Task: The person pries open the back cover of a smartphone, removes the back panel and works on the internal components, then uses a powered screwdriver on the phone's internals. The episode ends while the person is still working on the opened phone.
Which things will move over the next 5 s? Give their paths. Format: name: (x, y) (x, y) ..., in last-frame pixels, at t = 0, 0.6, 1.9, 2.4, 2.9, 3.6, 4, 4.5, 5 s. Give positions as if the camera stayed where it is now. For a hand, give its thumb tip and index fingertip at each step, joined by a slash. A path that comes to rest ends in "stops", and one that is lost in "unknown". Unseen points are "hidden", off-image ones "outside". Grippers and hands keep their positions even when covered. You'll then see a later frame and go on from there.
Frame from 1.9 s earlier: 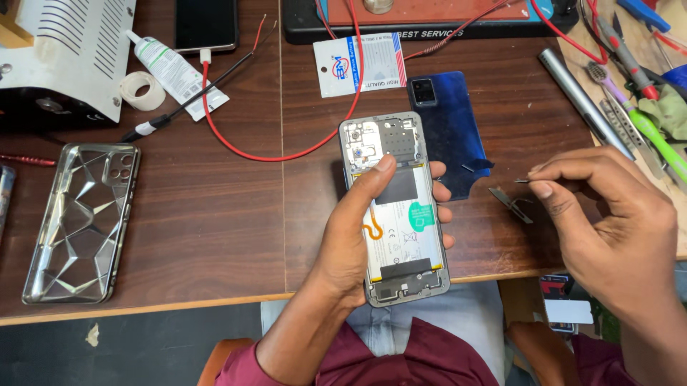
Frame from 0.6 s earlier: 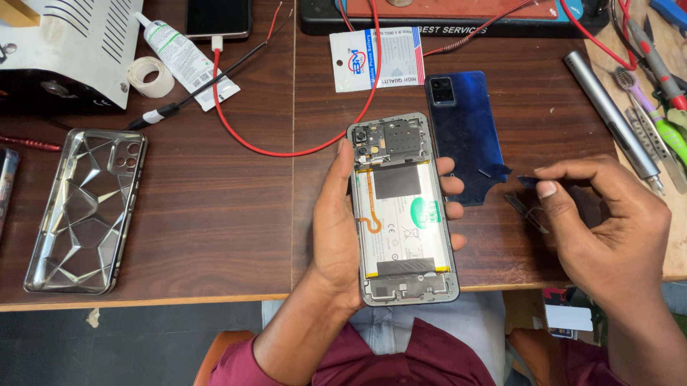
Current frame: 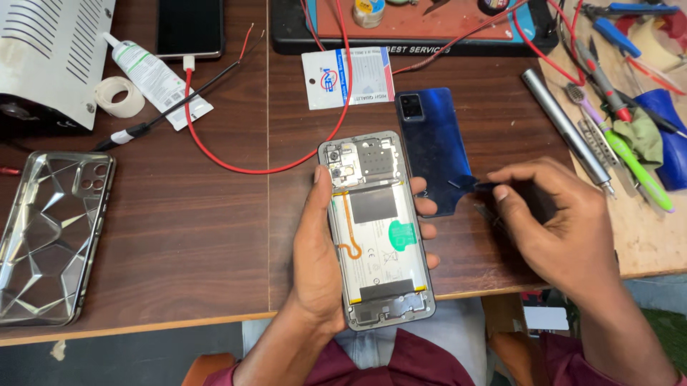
opened smartphone with exposed battery: (377, 231) (377, 234) (319, 215) (389, 233) (419, 230) stops
small blue back-cover shard: (484, 188) (474, 188) (468, 194) (470, 203) (470, 202) hidden hidden hidden hidden
left hand: (313, 168)/(418, 181) (321, 172)/(419, 185) (286, 148)/(341, 178) (361, 163)/(412, 190) (395, 166)/(433, 190) (397, 167)/(436, 188) (399, 169)/(436, 193) (405, 172)/(437, 195) (407, 170)/(438, 196)
right hand: (504, 191)/(499, 180) (490, 198)/(487, 187) (488, 209)/(478, 191) (482, 217)/(485, 196) (476, 215)/(480, 204) (476, 225)/(465, 203) (470, 218)/(474, 208) (468, 220)/(470, 208) (477, 227)/(471, 210)

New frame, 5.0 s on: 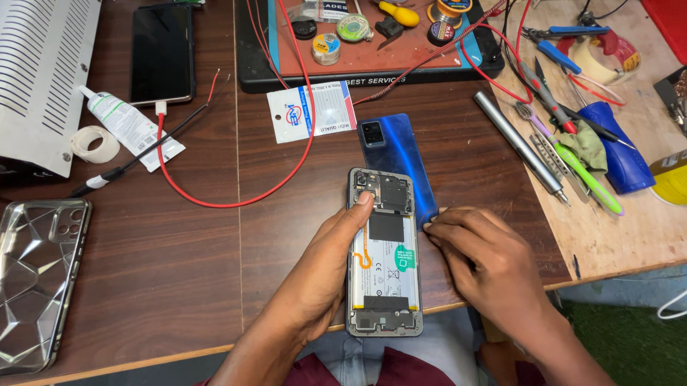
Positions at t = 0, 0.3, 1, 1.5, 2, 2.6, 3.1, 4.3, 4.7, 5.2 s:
opened smartphone with exposed battery: (384, 253) (384, 252) (384, 252) (385, 253) (384, 252) (385, 253) (355, 254) (330, 261) (344, 289) (342, 292)
silver electric screwdriver: (521, 146) (521, 146) (521, 146) (521, 146) (521, 146) (521, 146) (521, 146) (521, 146) (515, 123) (511, 214)
left hand: (364, 196)/(399, 217) (365, 196)/(398, 219) (366, 197)/(401, 216) (365, 196)/(401, 216) (365, 196)/(401, 215) (365, 196)/(402, 214) (285, 195)/(384, 199) (272, 227)/(339, 202) (280, 238)/(359, 217) (288, 239)/(363, 228)
right hand: (441, 244)/(432, 228) (469, 237)/(461, 224) (456, 235)/(451, 217) (441, 235)/(449, 221) (446, 236)/(446, 225) (454, 261)/(439, 226) (450, 257)/(440, 242) (524, 126)/(525, 117) (522, 142)/(538, 125) (534, 210)/(517, 199)

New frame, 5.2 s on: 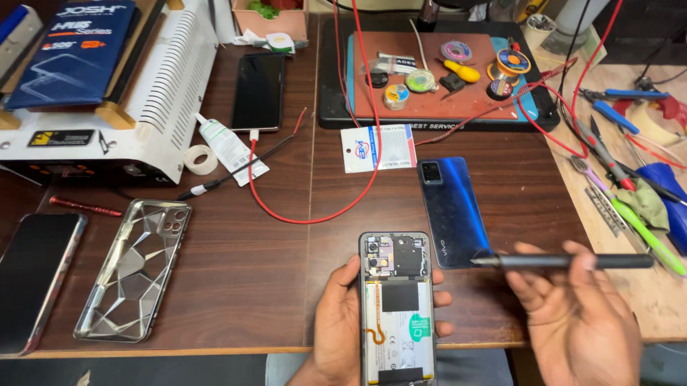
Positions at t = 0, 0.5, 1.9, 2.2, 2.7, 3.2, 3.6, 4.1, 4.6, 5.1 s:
opened smartphone with exposed battery: (397, 313) (391, 316) (336, 288) (342, 299) (399, 308) (402, 311) (404, 311) stops
silver electric screwdriver: (566, 261) hidden (594, 242) (438, 249) (638, 265) (567, 265) (554, 264) (551, 274) (545, 272) (559, 257)
clear phone case with geometric pattern: (134, 270) (134, 270) (134, 270) (473, 209) (443, 204) stops
left hand: (352, 257)/(420, 256) (327, 258)/(403, 270) (283, 224)/(367, 217) (294, 240)/(367, 236) (357, 239)/(436, 250) (357, 243)/(438, 252) (360, 245)/(445, 263) (362, 247)/(443, 264) (369, 253)/(442, 271) (369, 243)/(446, 267)

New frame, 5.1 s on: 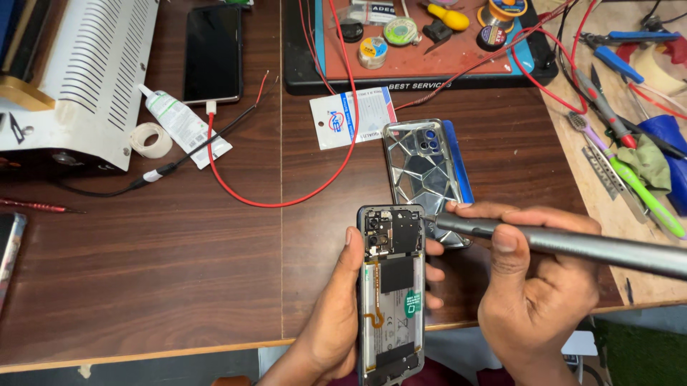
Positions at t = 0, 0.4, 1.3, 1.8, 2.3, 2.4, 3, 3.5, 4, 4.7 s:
opened smartphone with exposed battery: (392, 294) (394, 269) (397, 274) (394, 273) (407, 273) stops
silver electric screwdriver: (560, 242) (598, 212) (598, 214) (602, 221) (605, 248) (603, 246) (601, 249) stops
left hand: (347, 226)/(433, 246) (346, 187)/(433, 200) (343, 190)/(431, 202) (338, 192)/(435, 204) (353, 189)/(448, 200) (354, 188)/(450, 200) (356, 195)/(446, 204) (358, 197)/(448, 205) (357, 198)/(447, 203) (356, 197)/(443, 200)
right hand: (501, 224)/(518, 215) (515, 196)/(533, 185) (515, 202)/(525, 189) (513, 207)/(527, 192) (530, 231)/(545, 217) (530, 229)/(545, 212) (512, 228)/(533, 213) (522, 236)/(540, 223) (522, 233)/(539, 218) (523, 231)/(538, 214)

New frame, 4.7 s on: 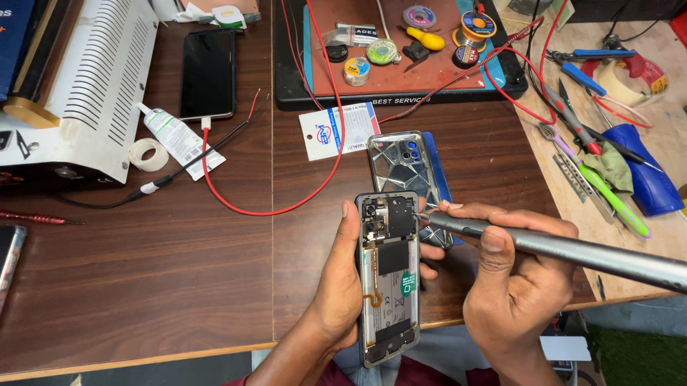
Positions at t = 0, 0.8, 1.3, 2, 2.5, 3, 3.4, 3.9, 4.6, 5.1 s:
silver electric screwdriver: (558, 248) (565, 242) (558, 246) (557, 245) (564, 247) (425, 205) (400, 217) (436, 176) (559, 237) (553, 241)
left hand: (341, 203)/(423, 206) (335, 201)/(418, 204) (338, 203)/(422, 207) (340, 204)/(424, 209) (338, 203)/(421, 206) (343, 202)/(423, 223) (349, 209)/(414, 219) (327, 199)/(409, 199) stops
right hand: (490, 229)/(505, 214) (520, 227)/(527, 218) (499, 234)/(512, 221) (501, 232)/(512, 221) (518, 233)/(528, 225) (434, 228)/(438, 207) (423, 231)/(437, 205) (448, 210)/(439, 192) (492, 231)/(496, 214) (472, 231)/(478, 219)

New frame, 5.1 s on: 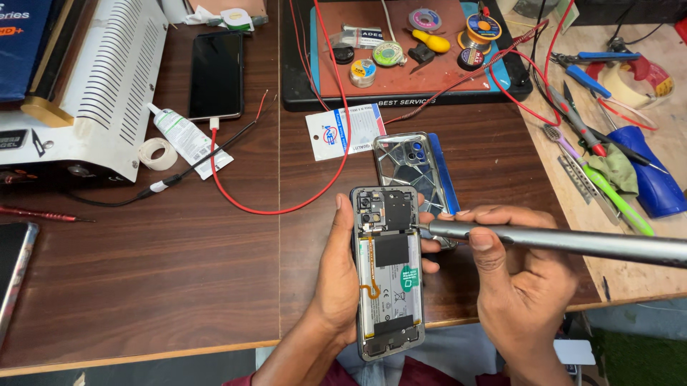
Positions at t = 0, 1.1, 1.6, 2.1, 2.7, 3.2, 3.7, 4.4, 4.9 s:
opened smartphone with exposed battery: (388, 272) (389, 271) (387, 269) (387, 269) (388, 269) (399, 274) (403, 273) (409, 284) (407, 285)
silver electric screwdriver: (558, 240) (563, 255) (562, 252) (562, 253) (568, 249) (567, 234) (559, 261) (557, 286) (555, 290)
left hand: (333, 196)/(419, 198) (337, 194)/(422, 193) (338, 192)/(421, 192) (337, 193)/(420, 193) (336, 194)/(419, 195) (349, 196)/(434, 204) (356, 193)/(444, 204) (363, 210)/(442, 210) (359, 205)/(440, 207)
right hand: (477, 230)/(484, 219) (475, 232)/(479, 228) (473, 232)/(477, 228) (475, 232)/(476, 230) (497, 226)/(497, 221) (485, 212)/(487, 212) (474, 249)/(475, 234) (467, 253)/(471, 241) (481, 258)/(470, 248)

